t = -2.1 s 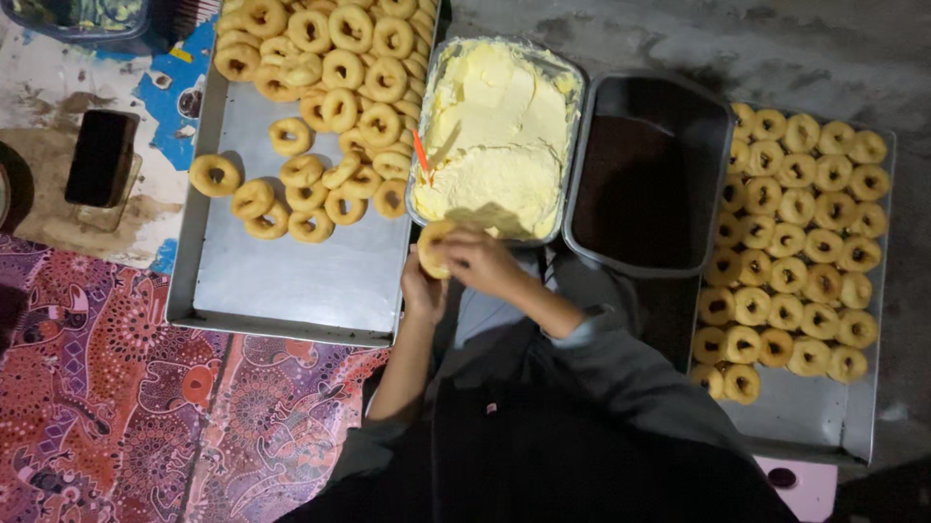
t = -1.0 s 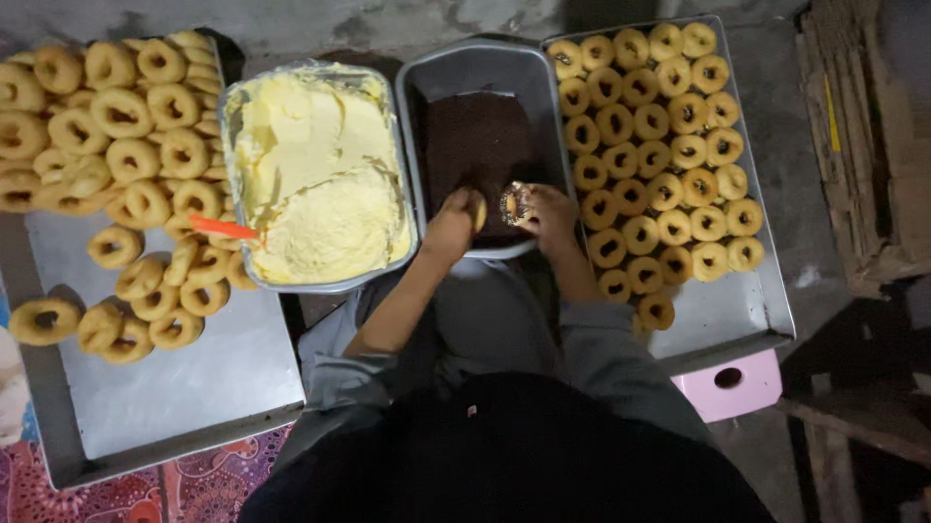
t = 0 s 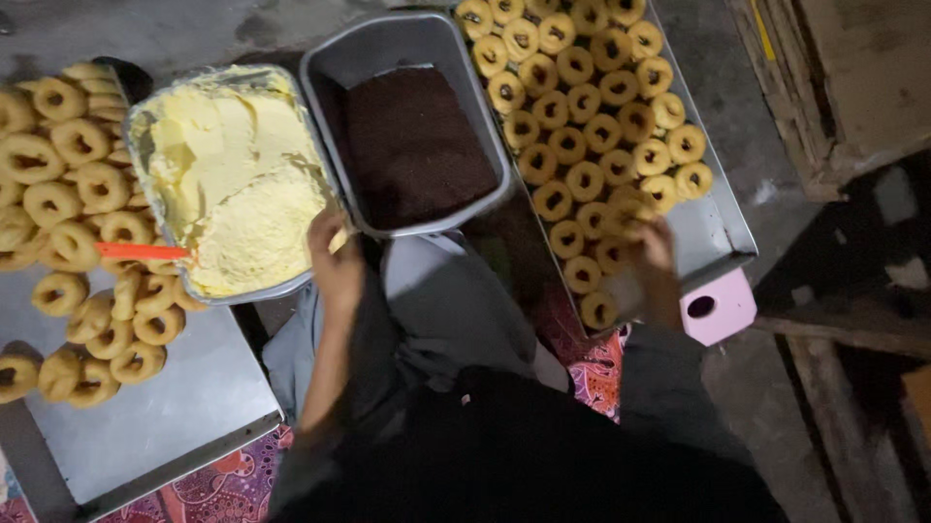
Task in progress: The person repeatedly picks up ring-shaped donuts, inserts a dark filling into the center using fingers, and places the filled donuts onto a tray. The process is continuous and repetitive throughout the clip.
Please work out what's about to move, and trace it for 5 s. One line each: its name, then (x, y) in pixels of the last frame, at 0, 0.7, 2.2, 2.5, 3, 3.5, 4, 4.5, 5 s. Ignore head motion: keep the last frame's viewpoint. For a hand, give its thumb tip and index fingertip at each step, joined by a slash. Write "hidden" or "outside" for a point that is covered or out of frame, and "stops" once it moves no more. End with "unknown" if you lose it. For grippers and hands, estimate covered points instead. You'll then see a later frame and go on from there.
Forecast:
golden ring donut: (628, 211) (636, 293) hidden (620, 283) stops
golden ring donut: (12, 378) (12, 378) (106, 420) (145, 440) (288, 384) (250, 293) (236, 253) (237, 264) (307, 241)
golden ring donut: (60, 375) (60, 375) hidden (199, 448) (248, 359) (286, 342) (282, 319) (279, 319) (324, 276)
left hand: (351, 237)/(339, 219) (218, 410)/(199, 439) (132, 405)/(98, 425) (171, 435)/(137, 436) (221, 399)/(232, 373) (246, 370)/(262, 340) (241, 344)/(253, 319) (236, 344)/(252, 316) (293, 293)/(305, 266)
right hand: (625, 222)/(622, 209) (634, 279)/(635, 268) (519, 248)/(525, 237) (485, 248)/(489, 225) (291, 381)/(269, 347) (267, 319)/(244, 302) (261, 284)/(234, 284) (256, 282)/(235, 282) (342, 252)/(321, 237)

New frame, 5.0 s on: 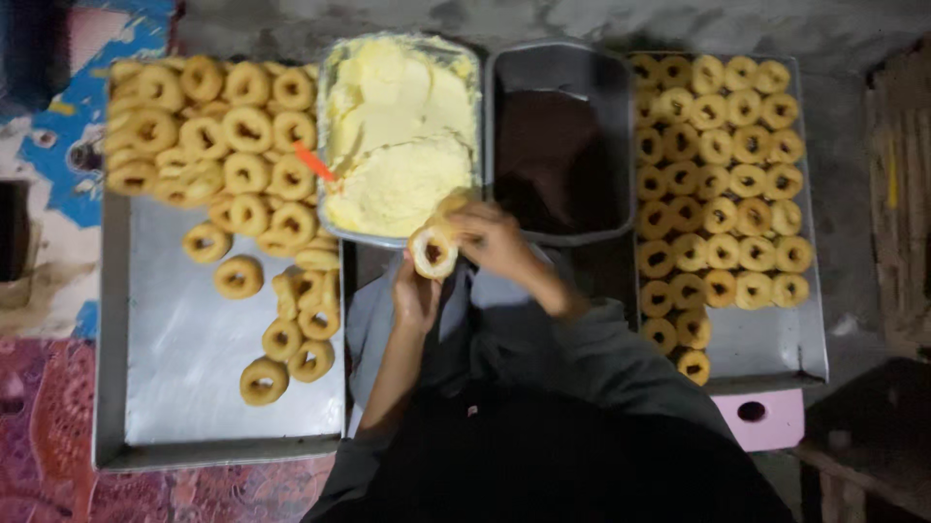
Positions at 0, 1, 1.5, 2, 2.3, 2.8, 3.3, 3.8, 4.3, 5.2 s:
golden ring donut: (460, 212) (561, 183) (734, 323) (710, 313) (724, 321) (715, 332) stops
golden ring donut: (432, 251) (563, 196) (743, 333) hidden hidden hidden hidden hidden hidden hidden
golden ring donut: (263, 382) (263, 382) (263, 382) (248, 377) (260, 373) (273, 313) (380, 301) (367, 253) (341, 271) (354, 221)
golden ring donut: (282, 340) (282, 340) (282, 340) (282, 340) (282, 340) (270, 332) (377, 313) (329, 282) (336, 281) (339, 265)
left hand: (412, 254)/(428, 235) (552, 185)/(567, 181) (415, 235)/(408, 216) (261, 358)/(219, 382) (255, 367)/(227, 379) (280, 318)/(255, 314) (340, 299)/(367, 287) (309, 297)/(311, 273) (314, 289)/(333, 267) (304, 273)/(323, 251)
right hand: (471, 236)/(462, 216) (593, 182)/(605, 164) (752, 320)/(750, 314) (737, 299)/(738, 297) (719, 275)/(730, 275) (499, 265)/(500, 254) (383, 292)/(380, 274) (378, 243)/(364, 231) (339, 270)/(335, 249) (357, 248)/(339, 237)

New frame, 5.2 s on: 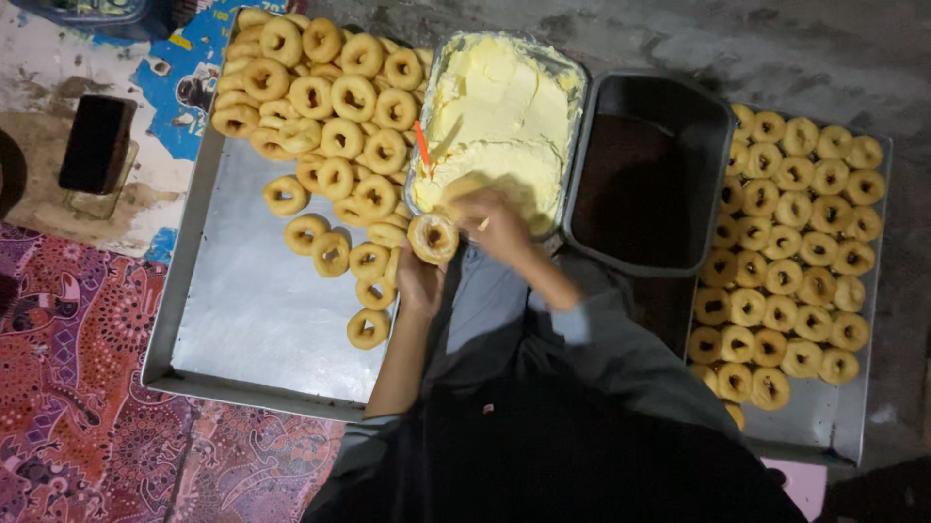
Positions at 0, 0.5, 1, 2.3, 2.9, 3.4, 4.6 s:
golden ring donut: (465, 199) (473, 226) (680, 228) (811, 457) (783, 429) (768, 444) (768, 444)
golden ring donut: (432, 238) (450, 234) (612, 223) (794, 464) hidden hidden hidden
golden ring donut: (368, 328) (368, 328) (368, 328) (368, 328) (368, 328) (362, 296) (454, 202)
golden ring donut: (375, 291) (375, 291) (375, 291) (375, 291) (375, 291) hidden (417, 261)
left hand: (404, 238)/(425, 221) (428, 233)/(450, 217) (607, 227)/(606, 223) (484, 242)/(484, 226) (341, 303)/(325, 309) (362, 290)/(349, 291) (399, 266)/(407, 247)
right hand: (464, 226)/(452, 211) (488, 245)/(477, 231) (663, 228)/(668, 215) (820, 452)/(826, 435) (795, 419)/(802, 403) (734, 337)/(749, 324) (449, 217)/(445, 203)

